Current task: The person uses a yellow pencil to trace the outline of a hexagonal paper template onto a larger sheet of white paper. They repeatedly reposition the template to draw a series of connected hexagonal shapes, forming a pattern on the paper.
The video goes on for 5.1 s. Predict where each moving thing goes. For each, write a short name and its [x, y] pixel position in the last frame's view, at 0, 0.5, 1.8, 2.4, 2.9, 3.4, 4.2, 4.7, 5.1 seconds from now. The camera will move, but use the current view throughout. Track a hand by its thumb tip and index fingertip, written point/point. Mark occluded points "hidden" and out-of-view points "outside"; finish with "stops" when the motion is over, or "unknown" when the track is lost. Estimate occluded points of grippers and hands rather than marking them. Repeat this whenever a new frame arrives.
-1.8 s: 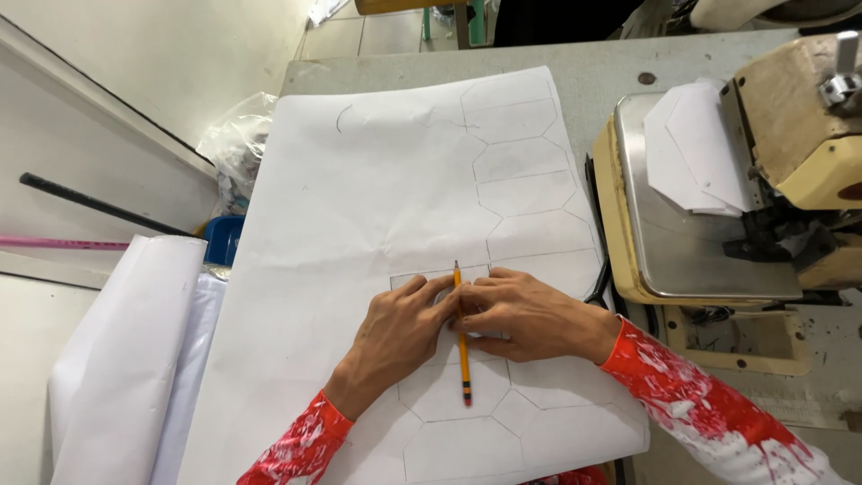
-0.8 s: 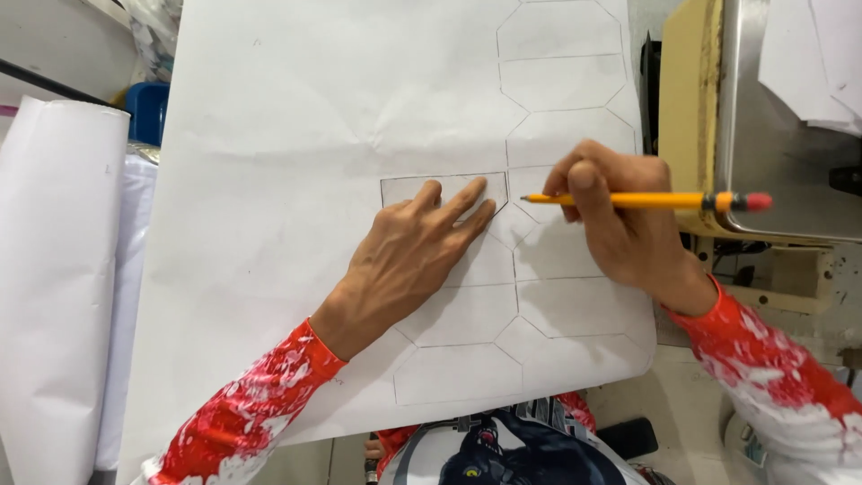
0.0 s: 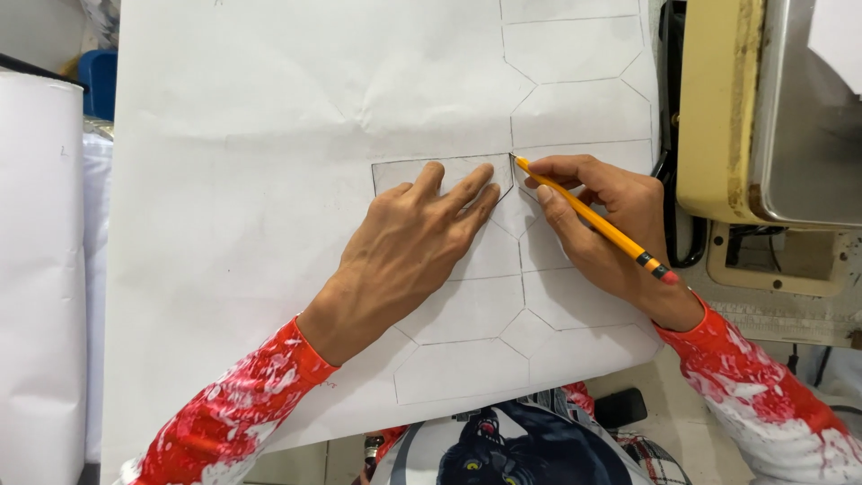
yellow pencil: [594, 218] [591, 224] [609, 234] [605, 216] [601, 227] [603, 211] [603, 218] [613, 240] [608, 215]
right hand: [542, 185]/[532, 167] [541, 186]/[528, 169] [546, 197]/[536, 194] [546, 176]/[532, 178] [545, 187]/[532, 186] [543, 168]/[531, 171] [546, 176]/[532, 178] [549, 196]/[539, 199] [545, 173]/[533, 175]

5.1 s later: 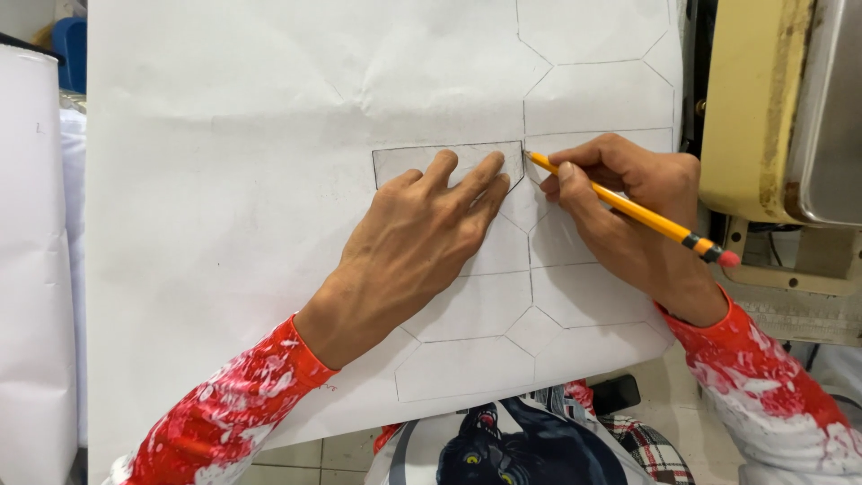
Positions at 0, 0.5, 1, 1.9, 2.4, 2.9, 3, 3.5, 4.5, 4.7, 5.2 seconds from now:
yellow pencil: [632, 207] [638, 187] [533, 108] [490, 106] [585, 107] [635, 122] [642, 124] [647, 127] [651, 128] [632, 126] [525, 183]
left hand: [461, 198]/[493, 176] [495, 239]/[495, 173] [481, 236]/[499, 163] [477, 241]/[495, 167] [477, 235]/[501, 161] [485, 244]/[502, 169] [484, 245]/[502, 168] [485, 244]/[503, 170] [486, 239]/[502, 170] [463, 212]/[503, 171] [434, 181]/[451, 177]
right hand: [565, 160]/[551, 162] [562, 148]/[550, 145] [450, 120]/[455, 122] [416, 124]/[417, 131] [486, 123]/[495, 128] [539, 123]/[548, 139] [547, 124]/[553, 142] [555, 122]/[557, 139] [559, 121]/[565, 138] [531, 115]/[530, 93] [500, 157]/[483, 156]

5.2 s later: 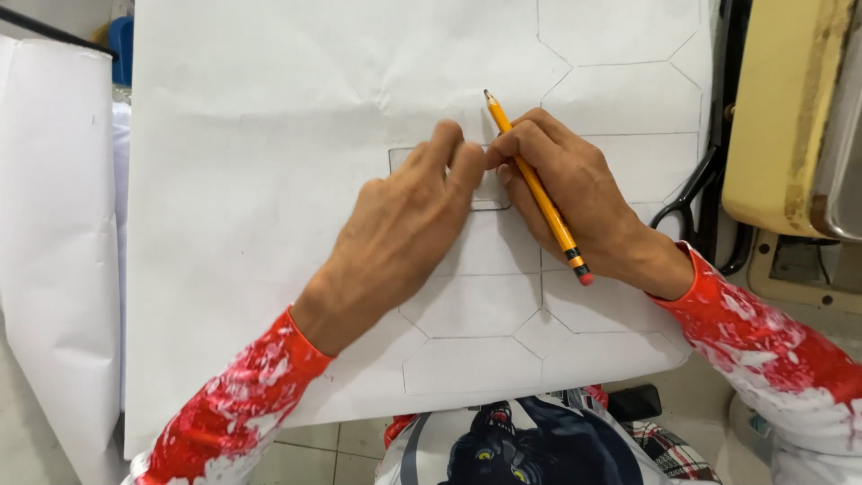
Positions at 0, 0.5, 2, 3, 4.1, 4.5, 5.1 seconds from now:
yellow pencil: [537, 187] [492, 219] [274, 224] [341, 237] [339, 254] [338, 246] [343, 257]
left hand: [448, 183]/[463, 180] [417, 190]/[460, 173] [341, 179]/[349, 163] [375, 188]/[379, 169] [373, 201]/[378, 183] [371, 195]/[378, 177] [374, 205]/[380, 187]
right hand: [513, 161]/[495, 160] [502, 197]/[481, 175] [486, 193]/[432, 199] [483, 189]/[429, 198] [474, 195]/[423, 199] stops

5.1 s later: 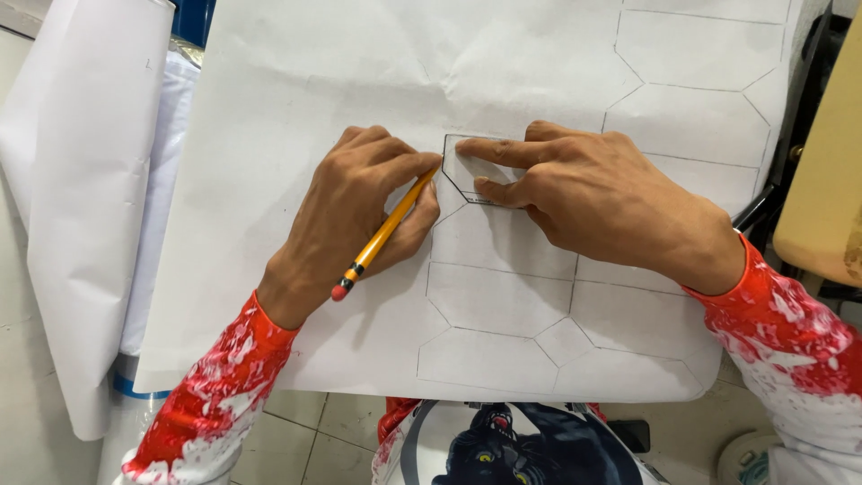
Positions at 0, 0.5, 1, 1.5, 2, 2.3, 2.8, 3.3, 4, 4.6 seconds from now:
yellow pencil: [389, 229] [386, 254] [391, 256] [366, 212] [387, 197] [390, 197] [288, 260] [425, 265] [524, 269] [537, 275]
left hand: [428, 184]/[438, 167] [425, 203]/[436, 191] [457, 221]/[461, 219] [440, 189]/[444, 190] [451, 191]/[451, 206] [454, 194]/[454, 205] [459, 223]/[462, 214] outside [483, 301]/[425, 307] [515, 204]/[505, 204]
right hand: [525, 193]/[476, 192] [519, 193]/[473, 194] [532, 189]/[480, 196] [526, 194]/[478, 194] [529, 194]/[477, 191] [526, 195]/[476, 193] [518, 196]/[475, 196] [513, 199]/[479, 204] [560, 179]/[482, 195] [527, 196]/[506, 207]

